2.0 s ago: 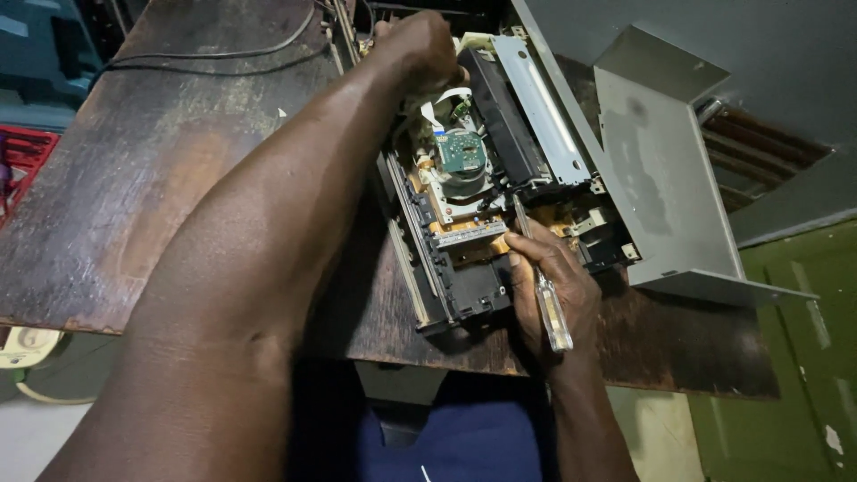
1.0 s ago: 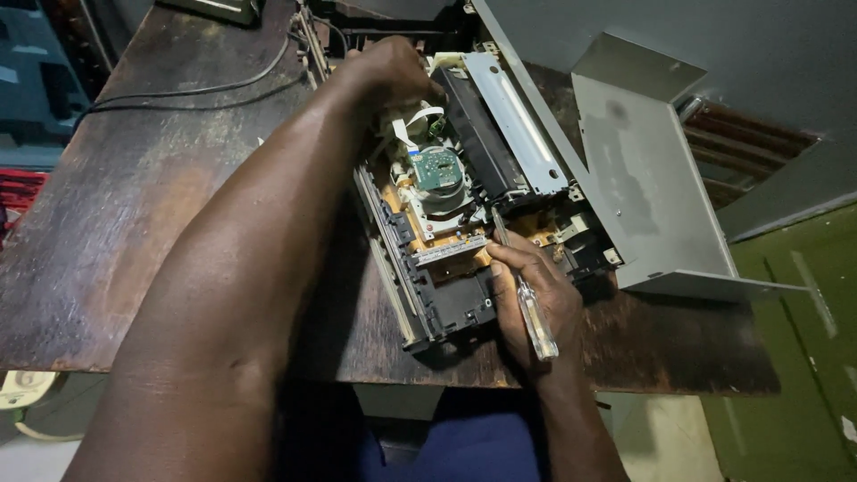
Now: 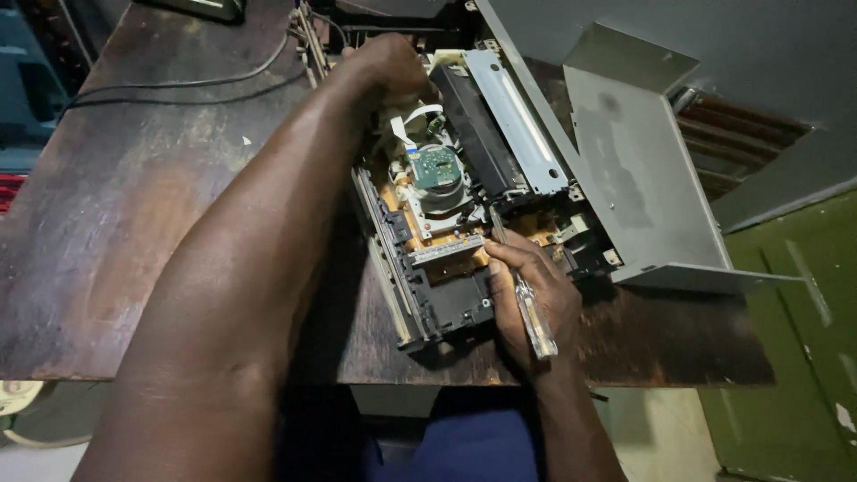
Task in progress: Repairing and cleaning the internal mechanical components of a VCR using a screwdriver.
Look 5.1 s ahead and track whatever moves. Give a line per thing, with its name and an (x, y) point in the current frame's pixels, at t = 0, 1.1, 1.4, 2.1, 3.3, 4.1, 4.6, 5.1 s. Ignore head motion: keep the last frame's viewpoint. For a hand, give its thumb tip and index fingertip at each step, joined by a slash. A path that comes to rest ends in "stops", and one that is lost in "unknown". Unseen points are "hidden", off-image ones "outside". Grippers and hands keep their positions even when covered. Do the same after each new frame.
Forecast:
left hand: (440, 95)/(417, 91) (447, 83)/(420, 95) (433, 91)/(419, 92) (439, 93)/(417, 88) (409, 75)/(409, 77) (422, 99)/(404, 74) (424, 90)/(410, 61) (418, 92)/(406, 78)

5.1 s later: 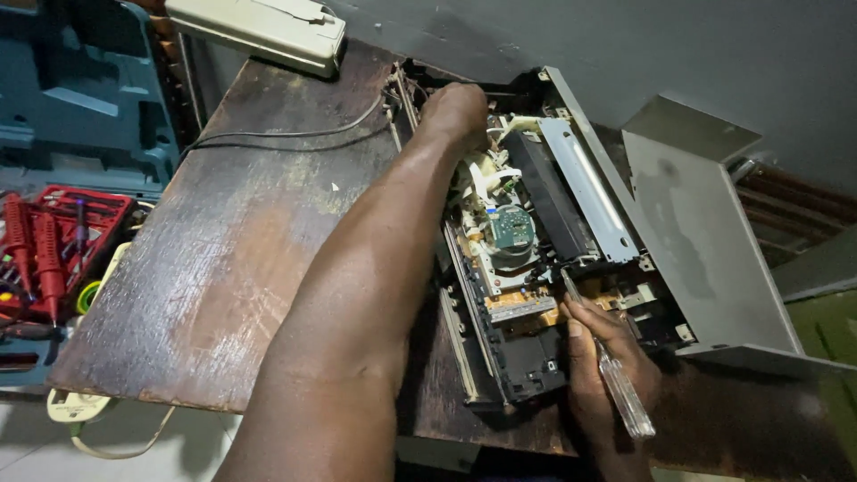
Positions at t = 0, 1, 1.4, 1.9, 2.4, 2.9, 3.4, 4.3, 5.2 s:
left hand: (486, 148)/(475, 135) (487, 128)/(492, 128) (483, 133)/(484, 132) (482, 131)/(489, 129) (478, 129)/(481, 125) (484, 143)/(478, 137) (485, 136)/(482, 123) (487, 135)/(481, 122) (482, 150)/(487, 146)

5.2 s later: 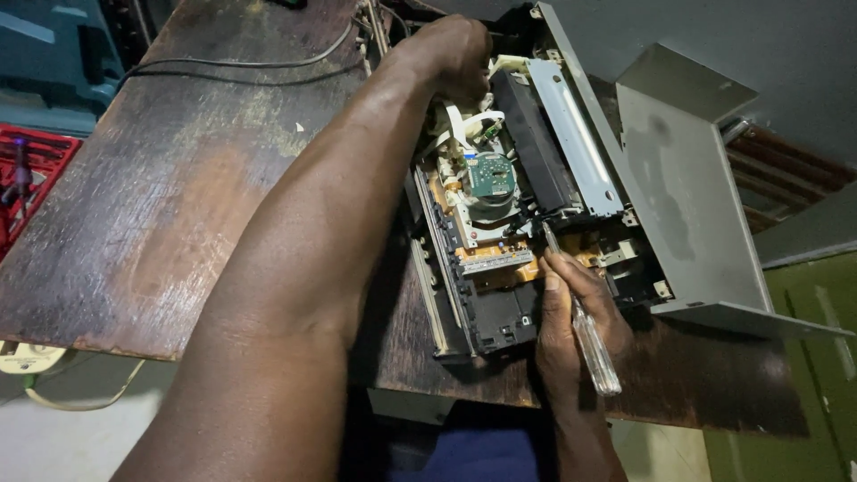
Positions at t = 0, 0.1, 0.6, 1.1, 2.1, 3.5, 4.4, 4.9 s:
left hand: (466, 96)/(471, 91) (465, 93)/(470, 92) (494, 89)/(472, 92) (503, 103)/(478, 81) (528, 137)/(529, 107) (505, 143)/(531, 126) (518, 141)/(546, 118) (506, 147)/(519, 118)

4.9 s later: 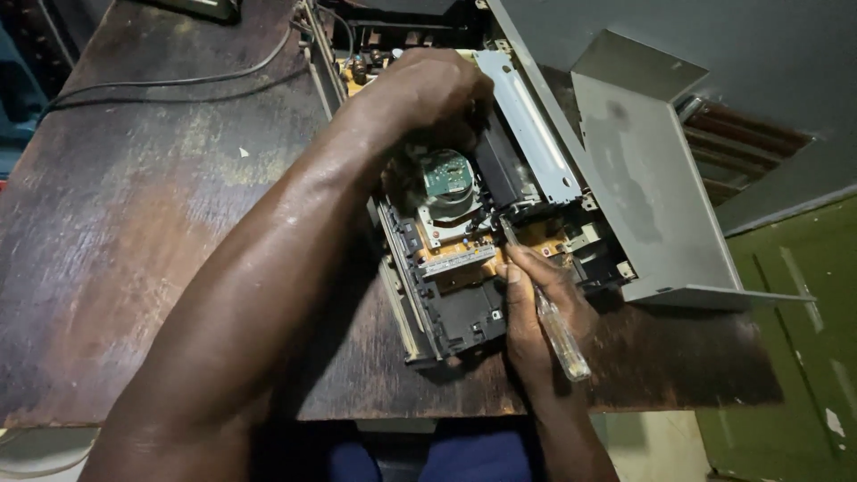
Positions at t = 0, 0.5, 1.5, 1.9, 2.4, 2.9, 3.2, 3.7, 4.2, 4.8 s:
clear-handled screwdriver: (542, 304) (542, 306) (556, 314) (554, 314) (556, 314) (554, 313) (542, 315) stops
left hand: (466, 146)/(477, 117) (470, 140)/(485, 107) (455, 136)/(489, 115) (476, 118)/(475, 117) (473, 125)/(484, 109) (474, 126)/(486, 111) (473, 125)/(486, 114) (471, 127)/(480, 109) (466, 127)/(477, 114) (460, 114)/(481, 83)
right hand: (515, 271)/(517, 249) (514, 268)/(515, 254) (533, 280)/(527, 267) (533, 281)/(526, 267) (533, 278)/(528, 266) (532, 277)/(528, 266) (520, 283)/(517, 266) (508, 281)/(508, 253) (498, 290)/(496, 265) (506, 286)/(510, 265)

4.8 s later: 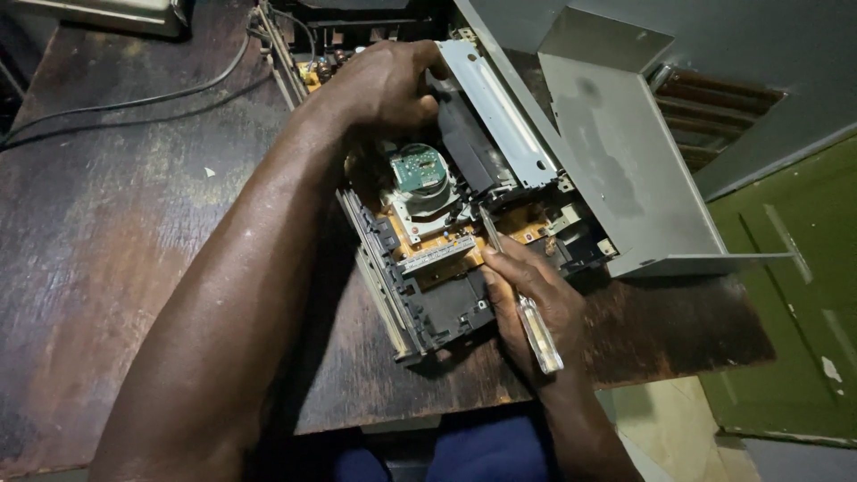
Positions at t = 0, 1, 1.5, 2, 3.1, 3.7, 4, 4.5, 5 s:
clear-handled screwdriver: (522, 296) (515, 286) (513, 293) (526, 283) (512, 273) (502, 276) (502, 275) (483, 300) (486, 300)
open VCR chassis: (435, 171) (435, 171) (435, 171) (435, 171) (435, 171) (448, 151) (448, 150) (451, 162) (451, 164)
left hand: (426, 107)/(444, 73) (432, 96)/(436, 86) (433, 96)/(436, 86) (429, 83)/(432, 82) (474, 101)/(471, 83) (520, 165)/(477, 160) (508, 164)/(480, 159) (507, 187)/(470, 160) (518, 190)/(482, 171)
right hand: (488, 276)/(490, 254) (476, 289)/(479, 274) (474, 283)/(489, 283) (485, 264)/(491, 277) (473, 251)/(489, 263) (492, 271)/(499, 259) (502, 264)/(497, 262) (480, 286)/(481, 283) (482, 282)/(470, 280)

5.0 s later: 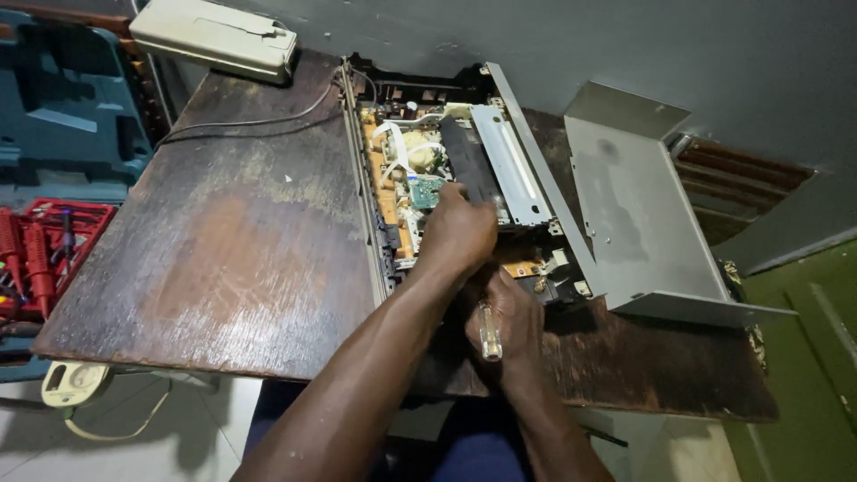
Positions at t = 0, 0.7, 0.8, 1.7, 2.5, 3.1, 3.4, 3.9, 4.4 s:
left hand: (505, 214)/(484, 201) (468, 123)/(467, 121) (451, 93)/(445, 106) (438, 118)/(438, 123) (426, 116)/(432, 119) (426, 103)/(441, 106) (446, 98)/(450, 108) (451, 106)/(451, 114) (444, 110)/(445, 121)
right hand: (484, 299)/(474, 296) (460, 280)/(466, 291) (457, 277)/(462, 279) (450, 283)/(463, 282) (449, 278)/(463, 287) (453, 280)/(466, 283) (457, 278)/(468, 282) (459, 277)/(468, 279) (461, 277)/(467, 272)

